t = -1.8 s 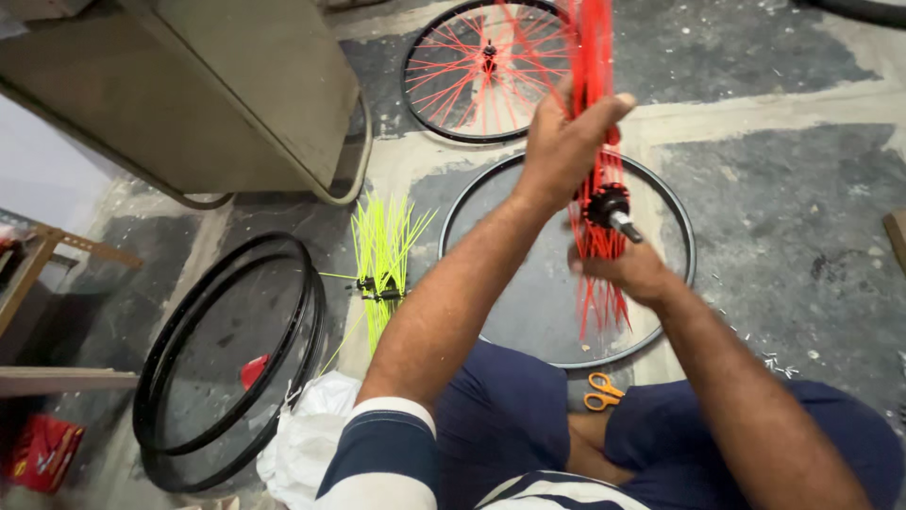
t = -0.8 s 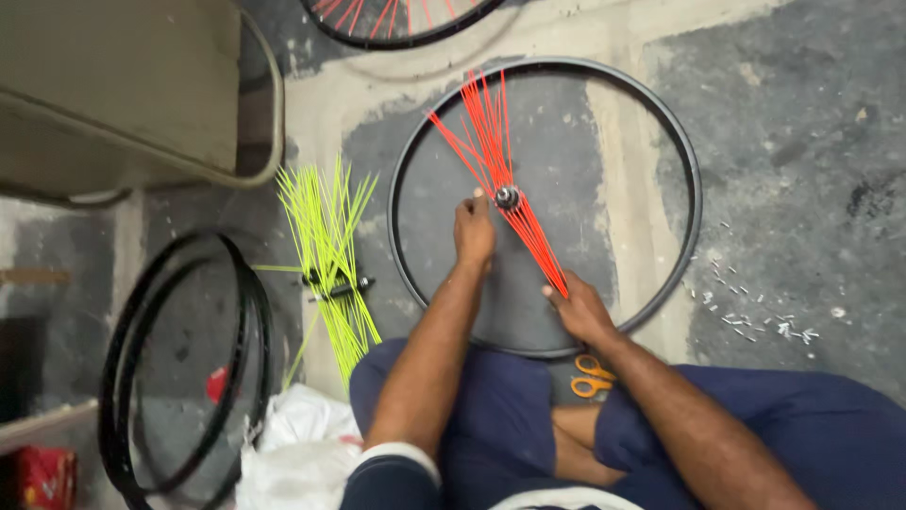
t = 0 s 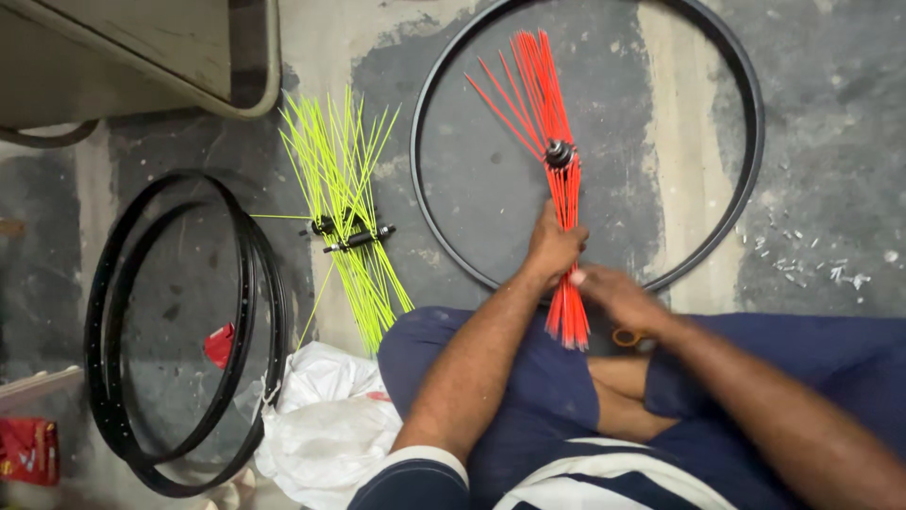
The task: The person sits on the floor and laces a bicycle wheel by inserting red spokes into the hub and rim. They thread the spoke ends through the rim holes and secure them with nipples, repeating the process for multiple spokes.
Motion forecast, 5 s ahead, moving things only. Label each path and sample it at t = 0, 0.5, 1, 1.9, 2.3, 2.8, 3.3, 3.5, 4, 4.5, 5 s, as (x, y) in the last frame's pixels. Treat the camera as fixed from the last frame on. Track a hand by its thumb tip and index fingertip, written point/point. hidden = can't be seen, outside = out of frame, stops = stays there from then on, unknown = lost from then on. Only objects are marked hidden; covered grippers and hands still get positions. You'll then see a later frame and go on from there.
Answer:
hub with red spokes: (559, 156) (575, 156) (572, 150) (556, 135) (543, 125) (555, 120) stops
left hand: (586, 232)/(576, 205) (587, 231)/(586, 221) (584, 225)/(587, 205) (561, 201)/(554, 196) (563, 200)/(555, 189) (555, 203)/(544, 186) (576, 208)/(554, 191) (586, 208)/(567, 188) (576, 189)/(569, 185) (571, 194)/(570, 190) (570, 195)/(575, 187)
right hand: (584, 272)/(579, 265) (577, 185)/(573, 185) (579, 185)/(571, 185) (600, 180)/(597, 165) (553, 174)/(549, 183) (539, 189)/(529, 183) (568, 129)/(581, 97) (551, 132)/(552, 102) (585, 117)/(591, 113) (592, 135)/(587, 127) (568, 143)/(567, 136)

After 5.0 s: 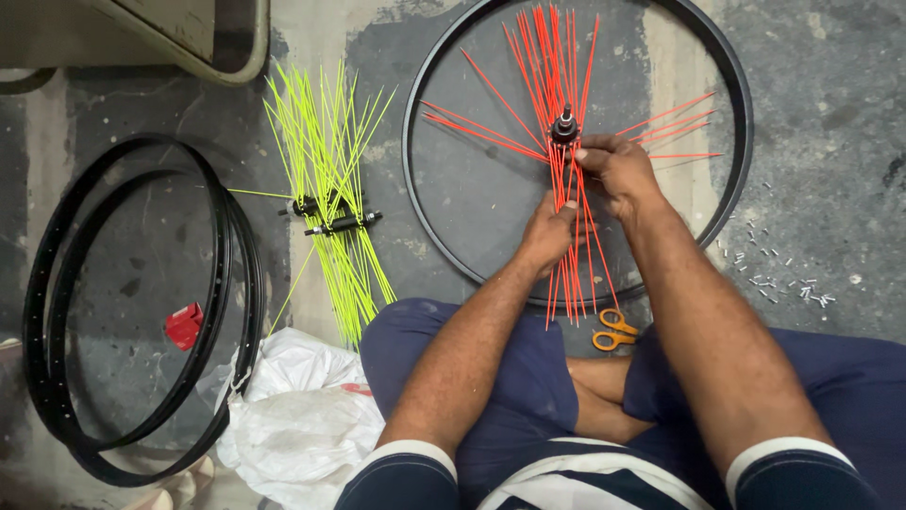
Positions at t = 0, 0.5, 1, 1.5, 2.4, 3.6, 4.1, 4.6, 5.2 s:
left hand: (574, 203)/(577, 195) (572, 202)/(578, 193) (573, 203)/(578, 197) (573, 202)/(575, 195) (571, 204)/(573, 192) (564, 204)/(558, 195) (557, 194)/(545, 189) (556, 198)/(547, 192) (556, 209)/(543, 190)
right hand: (578, 151)/(577, 143) (608, 150)/(612, 137) (606, 129)/(593, 116) (599, 156)/(609, 143) (575, 188)/(578, 177) (565, 180)/(568, 169) (567, 176)/(566, 175) (567, 176)/(560, 184) (591, 212)/(580, 209)

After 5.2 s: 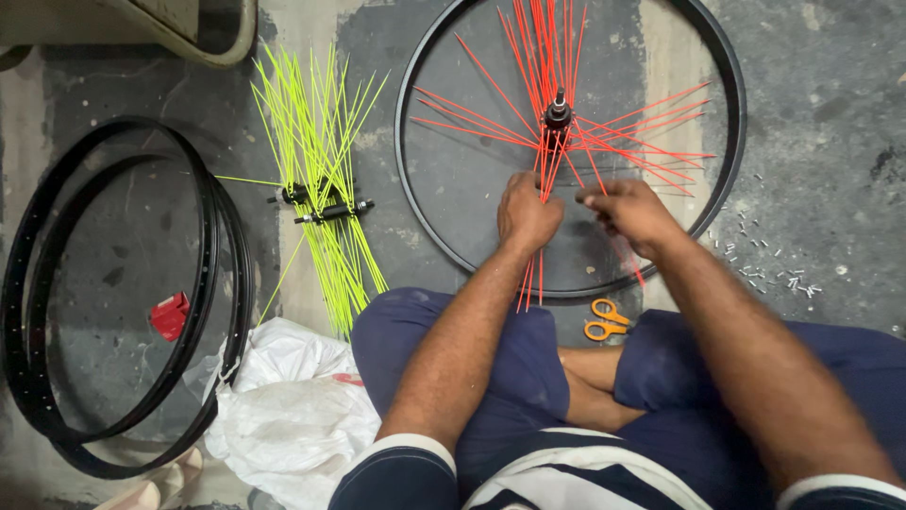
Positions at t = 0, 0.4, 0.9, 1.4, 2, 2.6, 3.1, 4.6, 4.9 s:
hub with red spokes: (558, 118) (565, 114) (568, 127) (570, 128) (569, 126) (574, 122) (568, 116) (578, 127) (580, 130)
black bicycle rim: (569, 129) (569, 129) (569, 129) (569, 129) (569, 129) (572, 130) (596, 114) (597, 142) (602, 136)
left hand: (554, 198)/(541, 179) (548, 194)/(544, 183) (511, 190)/(516, 178) (579, 201)/(559, 189) (586, 205)/(578, 190) (597, 209)/(578, 202) (595, 214)/(573, 189) (616, 208)/(585, 183) (620, 209)/(587, 184)
right hand: (589, 201)/(578, 198) (618, 224)/(618, 244) (587, 254)/(585, 252) (585, 254)/(583, 252) (586, 258)/(590, 271) (703, 206)/(728, 205) (736, 159)/(741, 174) (886, 196)/(850, 218) (899, 190)/(873, 206)

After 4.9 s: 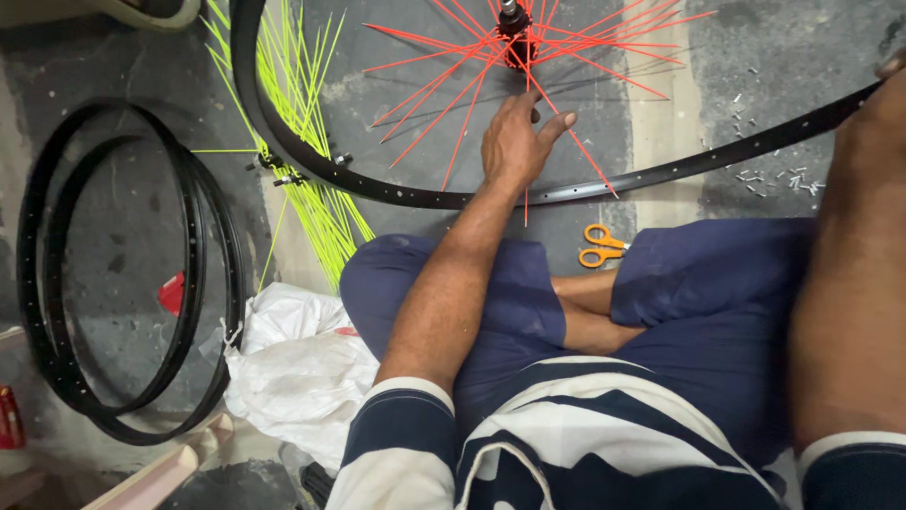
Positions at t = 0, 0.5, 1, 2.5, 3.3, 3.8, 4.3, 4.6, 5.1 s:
hub with red spokes: (517, 33) (514, 37) (515, 50) (511, 59) (511, 57) (513, 60) (512, 38) (525, 28) (524, 18)
black bicycle rim: (566, 35) (564, 37) (564, 70) (556, 76) (552, 75) (536, 56) (516, 32) (526, 11) outside
handful of silver spoke nipples: (772, 176) (772, 176) (772, 176) (772, 176) (772, 176) (772, 176) (772, 176) (772, 176) (897, 82)
left hand: (573, 119)/(537, 96) (569, 122)/(534, 99) (561, 129)/(539, 117) (557, 146)/(537, 137) (560, 145)/(537, 138) (570, 149)/(538, 119) (574, 184)/(598, 155) (578, 185)/(601, 148) (582, 185)/(604, 139)
right hand: outside/(888, 61) outside/(881, 58) (836, 48)/(816, 73) (840, 54)/(828, 57) (825, 31)/(811, 49) unknown

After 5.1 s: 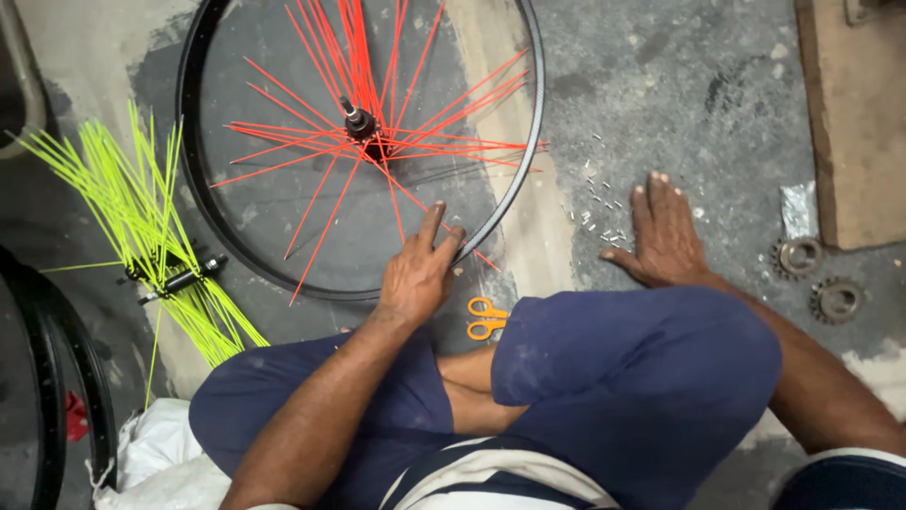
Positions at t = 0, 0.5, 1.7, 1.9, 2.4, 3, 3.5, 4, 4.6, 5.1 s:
hub with red spokes: (364, 129) (368, 128) (351, 136) (348, 134) (377, 113) stops
black bicycle rim: (360, 119) (369, 121) (347, 128) (340, 128) (365, 104) (362, 126) stops
handful of silver spoke nipples: (630, 215) (588, 175) (629, 198) (654, 166) (569, 221) (519, 273) (511, 273) (507, 277) stops
left hand: (450, 271)/(460, 229) (446, 267)/(462, 230) (428, 254)/(448, 224) (429, 246)/(447, 219) (444, 227)/(465, 199) stops
right hand: (603, 252)/(638, 186) (584, 201)/(565, 177) (622, 196)/(617, 186) (641, 163)/(636, 155) (573, 205)/(567, 198) (522, 252)/(523, 246) (512, 249)/(511, 244) (519, 238)/(507, 253) stops

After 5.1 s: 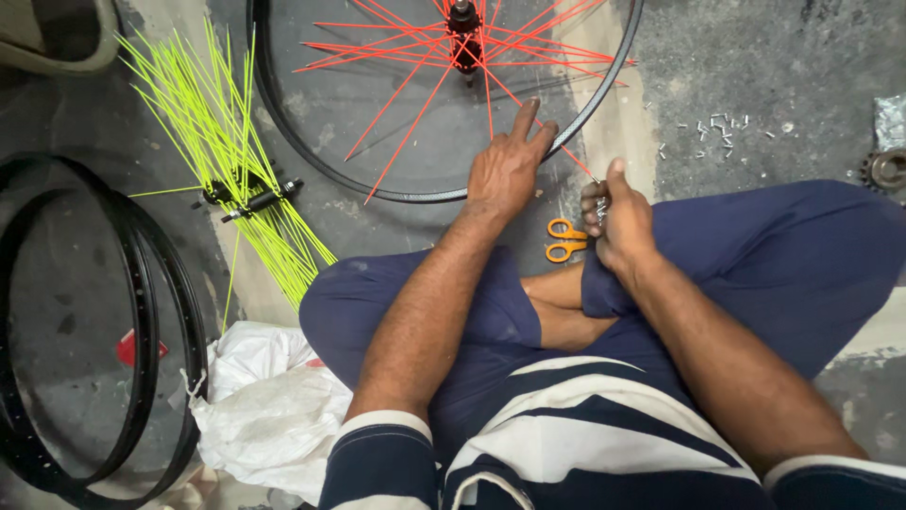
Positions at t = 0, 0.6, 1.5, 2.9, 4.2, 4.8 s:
black bicycle rim: (446, 45) (447, 43) (480, 27) (467, 31) stops
handful of silver spoke nipples: (600, 208) (601, 207) (643, 162) (620, 193) stops
left hand: (526, 159)/(549, 126) (526, 158)/(551, 125) (571, 181)/(564, 139) (575, 141)/(557, 117) stops
right hand: (610, 167)/(596, 190) (610, 162)/(597, 187) (647, 131)/(638, 137) (619, 179)/(615, 164) (617, 168)/(617, 164) (609, 174)/(615, 165)

